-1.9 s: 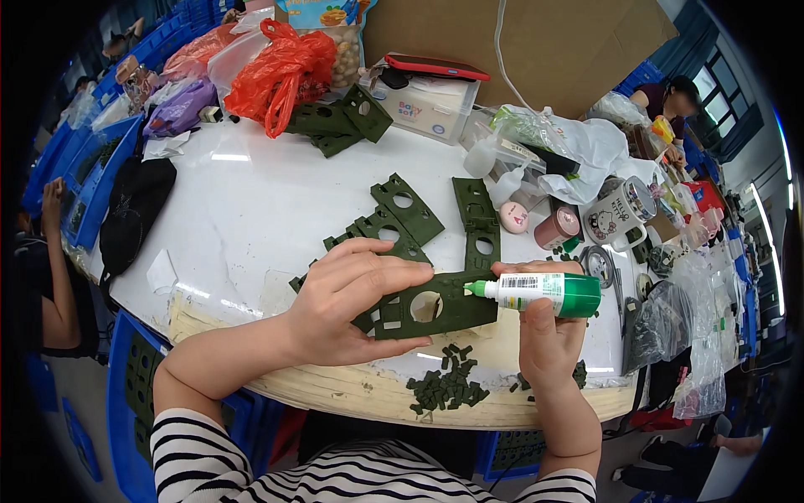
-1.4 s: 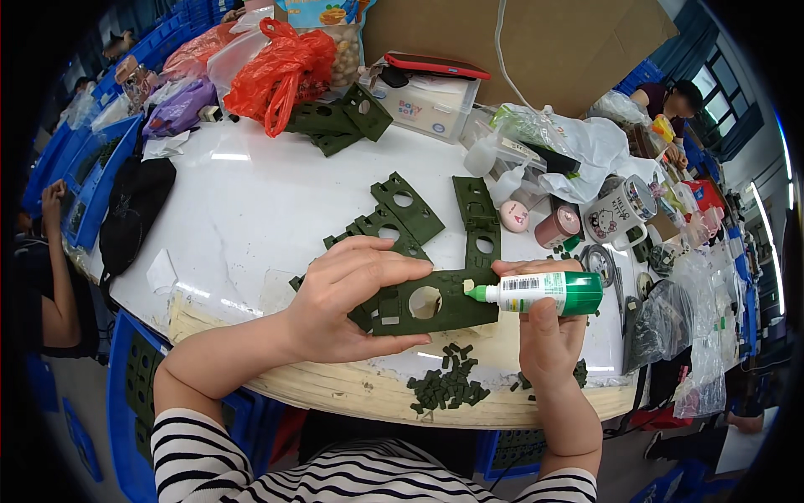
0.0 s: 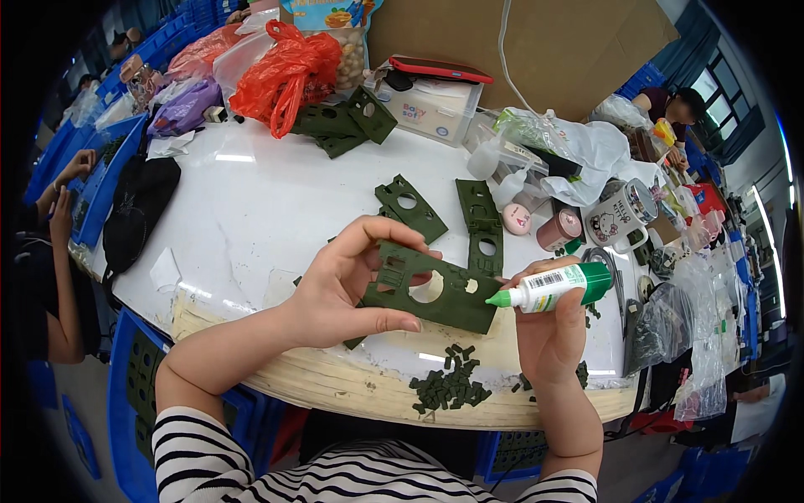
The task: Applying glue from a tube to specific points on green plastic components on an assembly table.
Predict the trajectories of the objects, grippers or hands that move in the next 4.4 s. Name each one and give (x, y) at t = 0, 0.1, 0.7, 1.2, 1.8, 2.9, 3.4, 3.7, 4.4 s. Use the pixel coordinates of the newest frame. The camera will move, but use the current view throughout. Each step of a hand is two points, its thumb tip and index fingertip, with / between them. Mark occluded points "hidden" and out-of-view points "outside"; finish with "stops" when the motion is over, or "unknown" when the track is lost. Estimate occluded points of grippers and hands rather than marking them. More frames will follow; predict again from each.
white and green glue tube: (553, 288) (556, 287) (499, 320) (495, 320) (496, 320) (494, 323) (539, 303) (542, 299) (523, 300)
green plastic plate with holes: (435, 289) (434, 293) (434, 370) (435, 371) (435, 371) (434, 370) (443, 360) (436, 356) (422, 358)
left hand: (415, 331)/(415, 246) (413, 330)/(418, 246) (418, 366)/(464, 307) (418, 364)/(464, 309) (421, 363)/(466, 307) (422, 360)/(465, 309) (424, 352)/(472, 294) (417, 351)/(466, 284) (411, 361)/(455, 290)
right hand: (582, 293)/(543, 271) (584, 295)/(549, 269) (495, 341)/(485, 295) (488, 339)/(478, 299) (492, 337)/(482, 298) (493, 339)/(478, 300) (561, 311)/(527, 283) (568, 307)/(534, 279) (530, 307)/(513, 282)

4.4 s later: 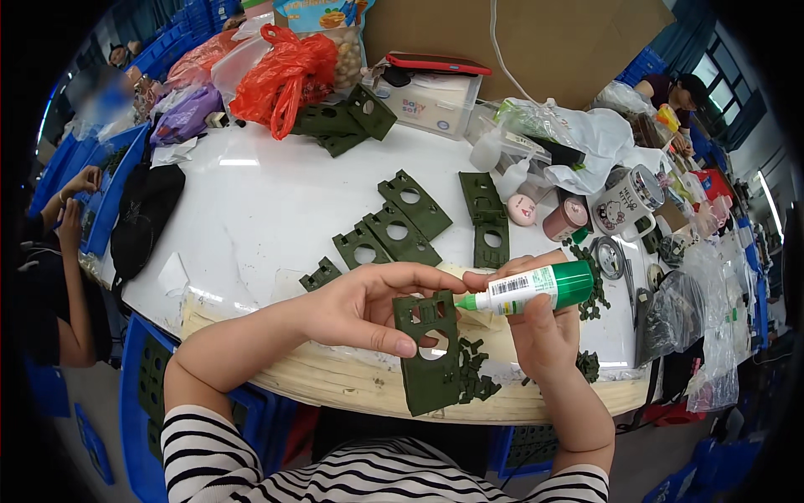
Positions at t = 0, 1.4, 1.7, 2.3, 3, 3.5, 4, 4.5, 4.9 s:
white and green glue tube: (529, 290) (523, 290) (521, 293) (520, 293) (544, 273) (549, 269) (561, 259) (569, 252) (579, 240)
green plastic plate with holes: (428, 352) (429, 354) (427, 352) (380, 272) (334, 190) (326, 204) stops
green plastic plate with holes: (369, 112) (369, 112) (369, 112) (369, 112) (369, 112) (369, 112) (375, 116) (383, 127) (392, 122)
right hand: (536, 297)/(518, 272) (532, 298)/(510, 272) (526, 301)/(510, 274) (523, 302)/(510, 274) (571, 270)/(537, 255) (577, 263)/(542, 250) (584, 254)/(557, 238) (585, 244)/(559, 220) (587, 233)/(557, 211)

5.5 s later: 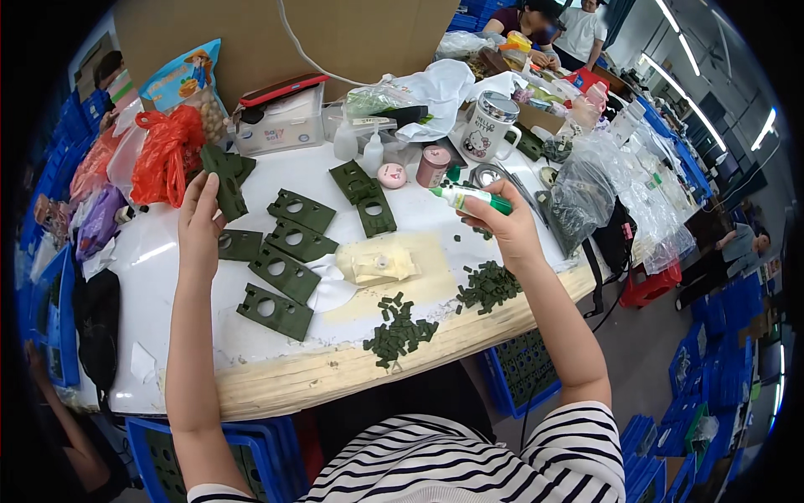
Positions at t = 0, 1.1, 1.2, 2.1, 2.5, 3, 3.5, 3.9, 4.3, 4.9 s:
white and green glue tube: (472, 199) (437, 241) stops
green plastic plate with holes: (236, 245) (236, 245) (236, 245) (231, 214) (268, 214) (295, 234) (319, 221) (316, 242) (326, 256) (323, 255)
green plastic plate with holes: (225, 184) hidden hidden (176, 260) stops
small green plastic insert: hidden hidden hidden hidden hidden (475, 190) (416, 172) (364, 207) (370, 213) (358, 223)
left hand: (210, 176)/(219, 167) (209, 269)/(206, 226) (219, 272)/(220, 225) (229, 240)/(219, 206) (262, 242)/(248, 199) (288, 265)/(271, 221) (309, 253)/(292, 207) (312, 267)/(290, 225) (322, 280)/(300, 235) (323, 278)/(300, 236)
right hand: (467, 201)/(479, 195) (474, 207)/(480, 203) (489, 207)/(494, 203) (483, 208)/(484, 206) (487, 191)/(490, 187) (482, 195)/(480, 190) (423, 169)/(414, 163) (372, 204)/(368, 201) (381, 213)/(374, 204) (368, 227)/(361, 214)

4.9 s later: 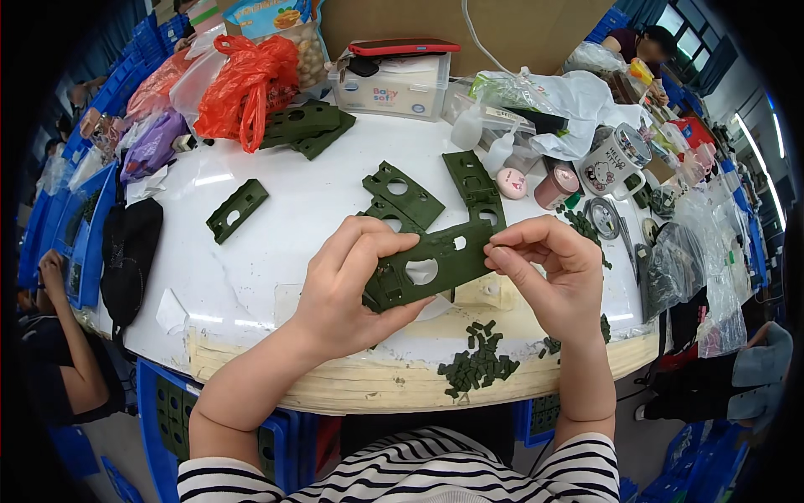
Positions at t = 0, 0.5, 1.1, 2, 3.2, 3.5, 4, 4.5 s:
green plastic plate with holes: (428, 265) (430, 264) (436, 275) (436, 278) (430, 275) (431, 272) (444, 279) (445, 289)
small green plastic insert: (487, 246) (481, 251) (470, 254) (471, 256) hidden hidden hidden hidden
left hand: (420, 291)/(412, 241) (416, 289)/(408, 243) (419, 299)/(418, 253) (421, 299)/(421, 262) (415, 298)/(412, 256) (402, 293)/(403, 250) (416, 299)/(415, 258) (423, 303)/(425, 260)
right hand: (498, 254)/(495, 237) (487, 261)/(490, 250) (478, 269)/(484, 260) (478, 265)/(488, 257) (516, 355)/(502, 356) outside outside (520, 379)/(522, 366)

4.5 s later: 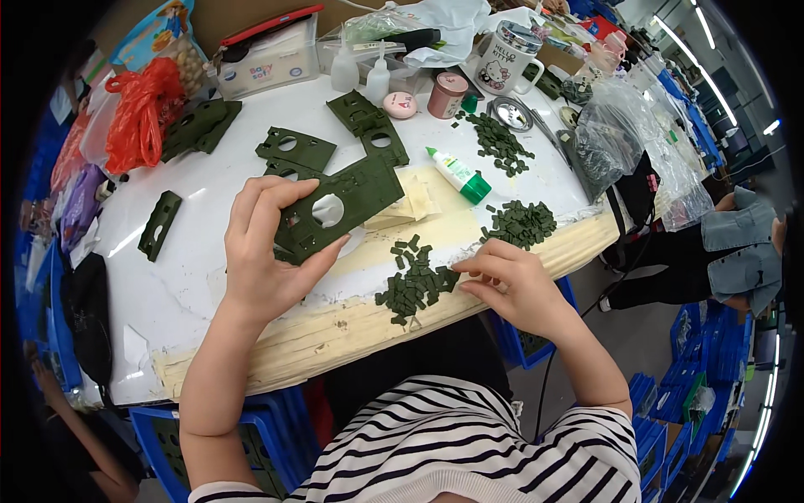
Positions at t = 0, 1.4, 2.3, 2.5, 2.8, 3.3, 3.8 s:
right hand: (467, 287)/(464, 273) (480, 276)/(468, 267) (474, 274)/(464, 259) (471, 272)/(463, 256) (474, 276)/(461, 258) (474, 274)/(465, 260) (475, 254)/(469, 241)

